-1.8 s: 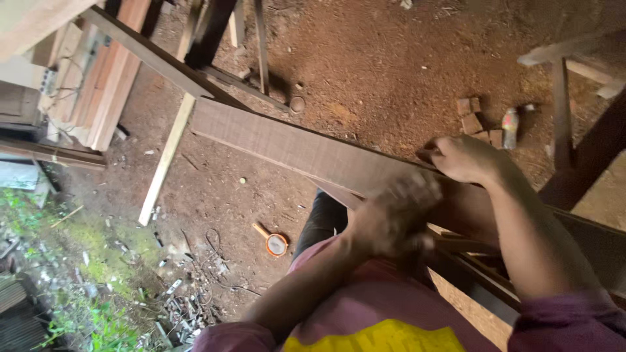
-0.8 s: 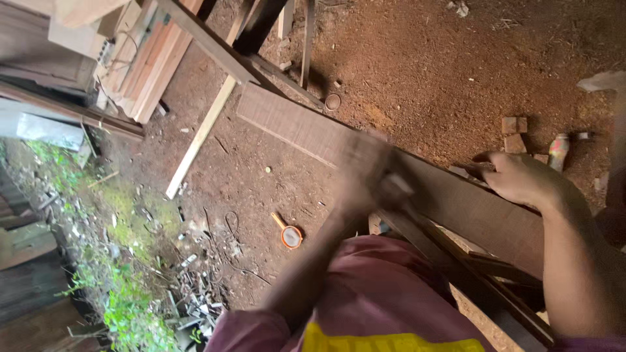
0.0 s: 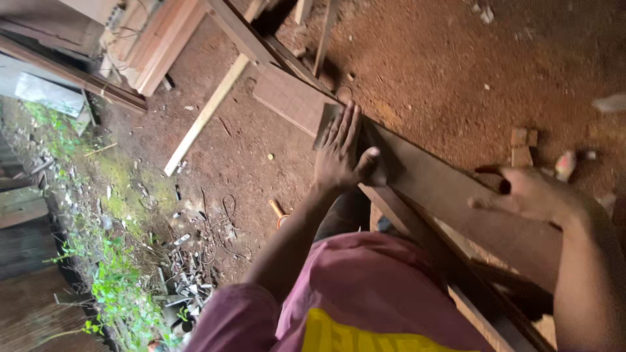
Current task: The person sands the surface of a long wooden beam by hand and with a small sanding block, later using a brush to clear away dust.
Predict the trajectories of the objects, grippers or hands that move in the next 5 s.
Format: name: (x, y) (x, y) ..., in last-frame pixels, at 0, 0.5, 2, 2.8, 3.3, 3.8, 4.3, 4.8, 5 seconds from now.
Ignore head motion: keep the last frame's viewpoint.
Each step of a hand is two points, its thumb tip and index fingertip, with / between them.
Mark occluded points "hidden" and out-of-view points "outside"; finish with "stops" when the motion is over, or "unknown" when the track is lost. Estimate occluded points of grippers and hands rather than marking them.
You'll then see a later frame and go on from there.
gray-green sandpaper sheet: (335, 129) (386, 156) (357, 161) (351, 158) (315, 133) (276, 109) (252, 90) (271, 103) (248, 88)
paintbrush with red-tipped handle: hidden hidden outside outside outside (563, 298) (435, 225) (358, 188) (365, 212)
left hand: (398, 169)/(382, 121) (399, 196)/(395, 144) (384, 198)/(376, 149) (386, 194)/(376, 141) (359, 165)/(353, 123) (306, 138)/(303, 95) (286, 131)/(283, 87) (288, 147)/(286, 97) (281, 139)/(269, 81)
right hand: (469, 202)/(493, 185) (466, 205)/(480, 178) (525, 296)/(536, 287) outside outside (525, 256)/(536, 274) (433, 201)/(445, 216) (361, 174)/(376, 185) (378, 189)/(392, 201)

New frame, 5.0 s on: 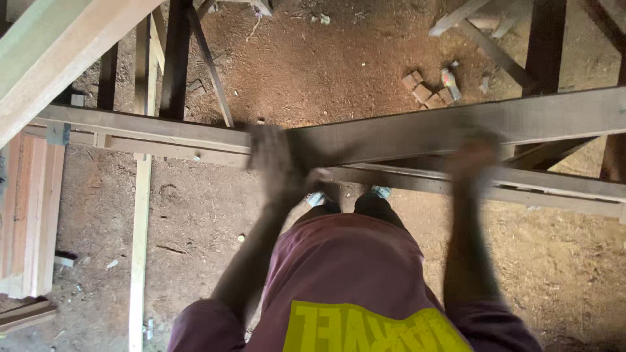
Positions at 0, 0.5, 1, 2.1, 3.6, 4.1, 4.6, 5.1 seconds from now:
gray-green sandpaper sheet: (264, 147) (270, 144) (310, 140) (424, 124) (259, 137) (268, 137) (320, 139) (443, 115)
paintbrush with red-tipped handle: (475, 149) (509, 191) (535, 189) (466, 135) (385, 151) (345, 117) (399, 146) (520, 129)
left hand: (323, 169)/(282, 127) (334, 187)/(292, 128) (364, 200)/(342, 132) (430, 161)/(432, 126) (294, 178)/(275, 130) (304, 171)/(290, 129) (350, 170)/(335, 133) (449, 162)/(448, 113)
right hand: (450, 135)/(460, 138) (482, 170)/(492, 172) (492, 169)/(501, 171) (461, 126)/(467, 124) (355, 153)/(366, 151) (332, 133)/(334, 128) (393, 138)/(402, 139) (509, 130)/(514, 135)

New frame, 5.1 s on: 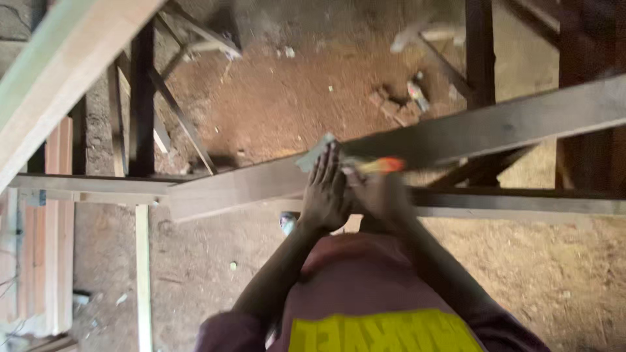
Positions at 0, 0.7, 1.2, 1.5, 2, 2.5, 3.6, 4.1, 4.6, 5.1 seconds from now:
gray-green sandpaper sheet: (317, 154) (256, 168) (318, 151) (453, 130) (383, 143) (499, 115) (539, 107) (541, 108) (565, 97) outside
paintbrush with red-tipped handle: (367, 166) (546, 125) (594, 138) (555, 198) (601, 176) (592, 172) outside outside outside (625, 209)
left hand: (333, 197)/(320, 153) (302, 183)/(277, 151) (363, 187)/(344, 143) (468, 167)/(479, 116) (425, 157)/(406, 120) (540, 166)/(543, 105) (576, 158)/(563, 105) (576, 162)/(565, 106) (583, 158)/(597, 110) outside
right hand: (378, 162)/(391, 164) (500, 123)/(509, 119) (561, 126)/(575, 116) (536, 171)/(543, 155) (586, 176)/(586, 161) (576, 173)/(576, 164) outside outside outside (618, 210)/(625, 172)

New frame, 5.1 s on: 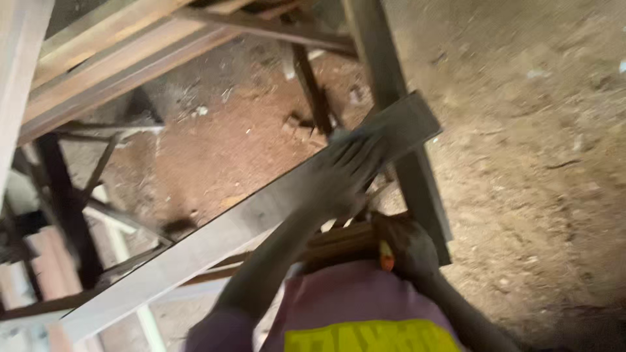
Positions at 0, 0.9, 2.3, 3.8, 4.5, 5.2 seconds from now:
gray-green sandpaper sheet: (352, 142) (362, 128) (376, 138) (375, 133) (363, 136) (379, 119)
paintbrush with red-tipped handle: (384, 246) (380, 246) (379, 246) (423, 244) (307, 147) (240, 202)
left hand: (363, 190)/(378, 146) (367, 188)/(384, 142) (394, 204)/(381, 140) (398, 181)/(392, 137) (313, 146)/(315, 146) (263, 190)/(229, 174)
right hand: (385, 246)/(375, 213) (379, 238)/(377, 216) (378, 245)/(372, 221) (387, 227)/(390, 211) (330, 168)/(333, 130) (348, 141)/(357, 116)

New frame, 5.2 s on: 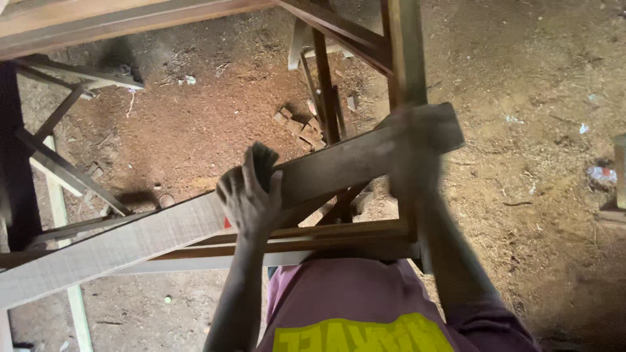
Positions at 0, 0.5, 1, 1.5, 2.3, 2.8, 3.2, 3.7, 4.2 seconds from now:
gray-green sandpaper sheet: (416, 127) (425, 146) (449, 146) (463, 141) (442, 126) (438, 125) (453, 118) (463, 129) (472, 128)
paintbrush with red-tipped handle: (249, 181) (256, 171) (258, 171) (258, 170) (283, 168) stops
left hand: (275, 173)/(244, 150) (281, 159)/(251, 137) (282, 161)/(253, 138) (281, 160)/(252, 138) (309, 164)/(282, 139) stops
right hand: (380, 142)/(393, 120) (397, 161)/(408, 137) (400, 176)/(410, 141) (404, 173)/(417, 141) (406, 158)/(412, 129) (399, 161)/(402, 134) (404, 153)/(405, 129) (408, 163)/(407, 142) (412, 163)/(434, 130)

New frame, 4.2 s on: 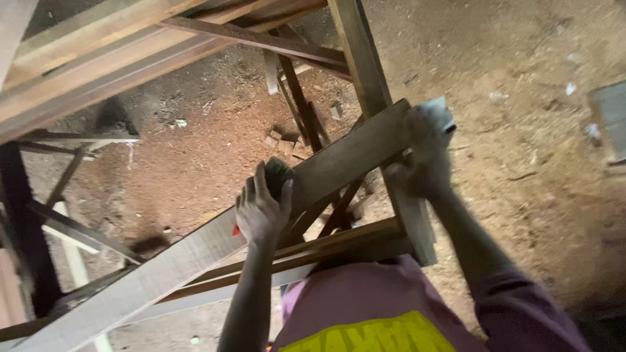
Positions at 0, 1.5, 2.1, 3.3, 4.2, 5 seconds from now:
gray-green sandpaper sheet: (433, 115) (369, 140) (366, 126) (358, 129) (387, 164) (375, 203)
right hand: (386, 160)/(399, 125) (361, 178)/(360, 144) (346, 167)/(353, 139) (344, 166)/(346, 141) (376, 153)/(392, 135) (367, 182)/(369, 168)

